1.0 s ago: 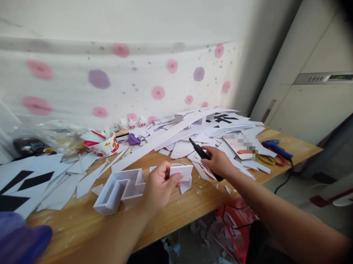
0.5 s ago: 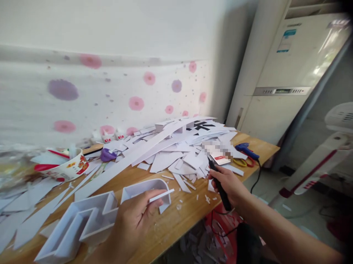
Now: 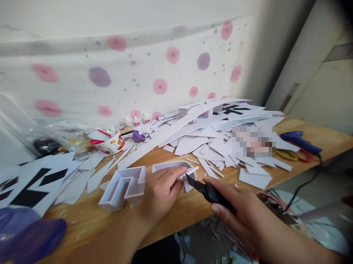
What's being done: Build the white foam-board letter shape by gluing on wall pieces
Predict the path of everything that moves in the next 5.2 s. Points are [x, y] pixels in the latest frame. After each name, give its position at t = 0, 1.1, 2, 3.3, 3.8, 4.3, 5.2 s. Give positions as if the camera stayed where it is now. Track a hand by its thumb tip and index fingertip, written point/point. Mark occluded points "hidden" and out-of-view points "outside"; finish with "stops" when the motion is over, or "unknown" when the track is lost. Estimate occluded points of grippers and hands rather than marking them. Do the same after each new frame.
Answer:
black utility knife: [214, 195] [210, 190] [211, 189] [222, 167] [215, 161] [216, 169] [216, 169]
small white foam-board rectangle: [188, 172] [185, 173] [187, 175] [185, 173] [184, 177] [187, 184] [172, 161]
blue hot glue gun: [300, 141] [300, 141] [300, 141] [300, 141] [300, 141] [300, 141] [294, 137]
left hand: [179, 176]/[187, 171] [178, 178]/[184, 171] [178, 180]/[185, 173] [180, 177]/[186, 171] [183, 174]/[182, 183] [187, 179]/[184, 189] [167, 157]/[166, 161]
right hand: [211, 203]/[199, 183] [212, 193]/[201, 177] [210, 194]/[201, 181] [219, 172]/[217, 171] [210, 166]/[205, 153] [207, 180]/[206, 184] [292, 142]/[296, 142]

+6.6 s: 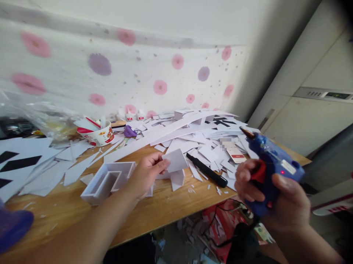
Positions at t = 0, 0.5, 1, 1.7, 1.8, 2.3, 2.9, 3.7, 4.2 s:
small white foam-board rectangle: [175, 161] [182, 173] [181, 175] [180, 173] [180, 172] [178, 169] [176, 167] stops
blue hot glue gun: [272, 163] [234, 179] [236, 181] [236, 184] [236, 184] [237, 190] [237, 192] [237, 193] [231, 196]
left hand: [171, 160]/[167, 167] [177, 168]/[174, 175] [178, 169]/[177, 175] [176, 167]/[174, 174] [175, 167]/[173, 174] [174, 165]/[170, 173] [173, 162]/[169, 169] [173, 163]/[170, 169] [172, 162]/[169, 166]
right hand: [270, 178]/[248, 172] [221, 196]/[217, 197] [218, 196]/[219, 199] [216, 199]/[221, 202] [216, 198]/[222, 200] [219, 204]/[218, 192] [220, 206]/[221, 206] [217, 206]/[217, 190] [221, 214]/[218, 201]

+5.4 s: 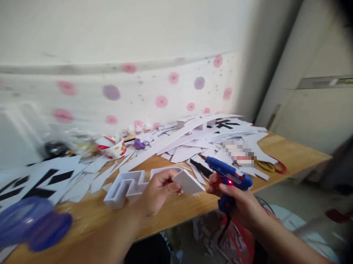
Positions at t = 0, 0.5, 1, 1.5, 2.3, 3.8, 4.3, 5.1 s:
small white foam-board rectangle: [188, 183] [179, 257] [105, 225] [122, 227] [150, 231] [234, 240] [236, 239] [230, 234]
blue hot glue gun: [228, 176] [158, 183] [94, 188] [110, 187] [137, 185] [191, 181] [194, 181] [202, 188]
long translucent glue stick: hidden hidden hidden hidden [210, 177] [259, 191] [258, 189] [264, 216]
left hand: [180, 184]/[180, 187] [162, 261]/[171, 247] [86, 240]/[102, 235] unknown
right hand: [220, 184]/[214, 179] [151, 188]/[155, 198] [108, 180]/[117, 181] [92, 181]/[93, 177] [216, 176]/[212, 171] [269, 194]/[262, 186] [267, 191]/[261, 190] [223, 208]/[206, 197]

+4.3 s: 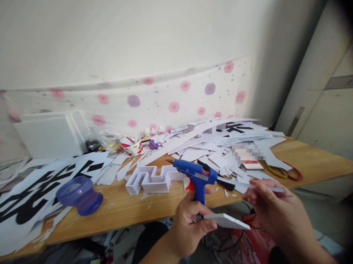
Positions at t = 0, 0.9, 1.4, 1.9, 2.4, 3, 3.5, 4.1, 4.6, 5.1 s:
small white foam-board rectangle: [227, 221] [224, 220] [197, 206] [185, 185] [189, 189] [189, 189] [191, 191] [189, 191] [188, 190] [188, 188]
blue hot glue gun: [196, 174] [202, 181] [223, 179] [228, 199] [231, 203] [232, 205] [237, 205] [243, 209] [241, 212] [238, 214]
long translucent glue stick: [251, 184] [255, 208] [273, 202] [303, 235] [312, 250] [314, 254] [317, 248] [319, 245] [315, 250] [313, 253]
left hand: [216, 225]/[216, 225] [213, 224]/[211, 227] [192, 210]/[192, 210] [183, 189]/[183, 193] [186, 192]/[187, 194] [187, 193]/[187, 195] [188, 195]/[188, 199] [186, 194]/[186, 196] [186, 193]/[186, 195] [185, 191]/[186, 195]
right hand: [257, 185]/[255, 186] [218, 196]/[206, 189] [220, 186]/[213, 187] [219, 211]/[220, 206] [219, 209]/[229, 214] [218, 210]/[232, 216] [223, 210]/[236, 219] [227, 213]/[238, 222] [225, 215]/[234, 221] [224, 218]/[236, 226]

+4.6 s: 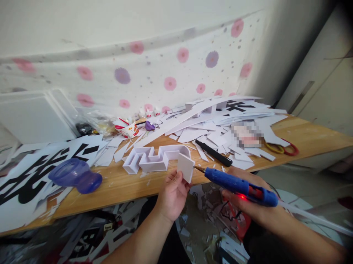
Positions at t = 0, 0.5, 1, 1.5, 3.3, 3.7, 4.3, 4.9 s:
small white foam-board rectangle: [185, 168] [185, 167] [184, 165] [183, 165] [174, 152] [178, 151] [187, 164] [186, 159]
blue hot glue gun: [241, 187] [238, 190] [235, 191] [233, 197] [304, 134] [303, 141] stops
long translucent glue stick: [314, 219] [311, 222] [306, 225] [287, 222] [285, 145] hidden hidden hidden
left hand: [183, 171]/[183, 173] [182, 169]/[183, 173] [181, 168]/[181, 170] [178, 166]/[180, 170] [169, 152]/[170, 151] [170, 145]/[171, 150] [182, 152]/[183, 157] [173, 143]/[177, 146]
right hand: [223, 190]/[230, 194] [221, 192]/[233, 198] [218, 194]/[231, 202] [216, 199]/[223, 202] [298, 131]/[307, 138] [283, 118]/[285, 114] [186, 159]/[189, 164] [187, 158]/[191, 163]

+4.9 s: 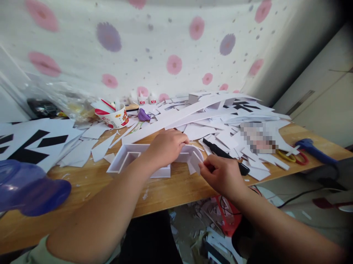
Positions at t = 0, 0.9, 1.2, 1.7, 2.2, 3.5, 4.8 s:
blue hot glue gun: [316, 152] [316, 152] [316, 152] [316, 152] [316, 152] outside [206, 152]
long translucent glue stick: hidden hidden hidden hidden hidden outside [278, 129]
left hand: [183, 142]/[188, 146] [183, 152]/[185, 156] [183, 152]/[185, 156] [182, 152]/[185, 156] [182, 152]/[185, 156] [180, 151]/[181, 155] [179, 153]/[180, 154]
right hand: [201, 164]/[207, 171] [194, 166]/[200, 173] [194, 166]/[198, 173] [194, 167]/[198, 173] [197, 161]/[196, 158] [317, 143]/[301, 151] [206, 165]/[215, 166]

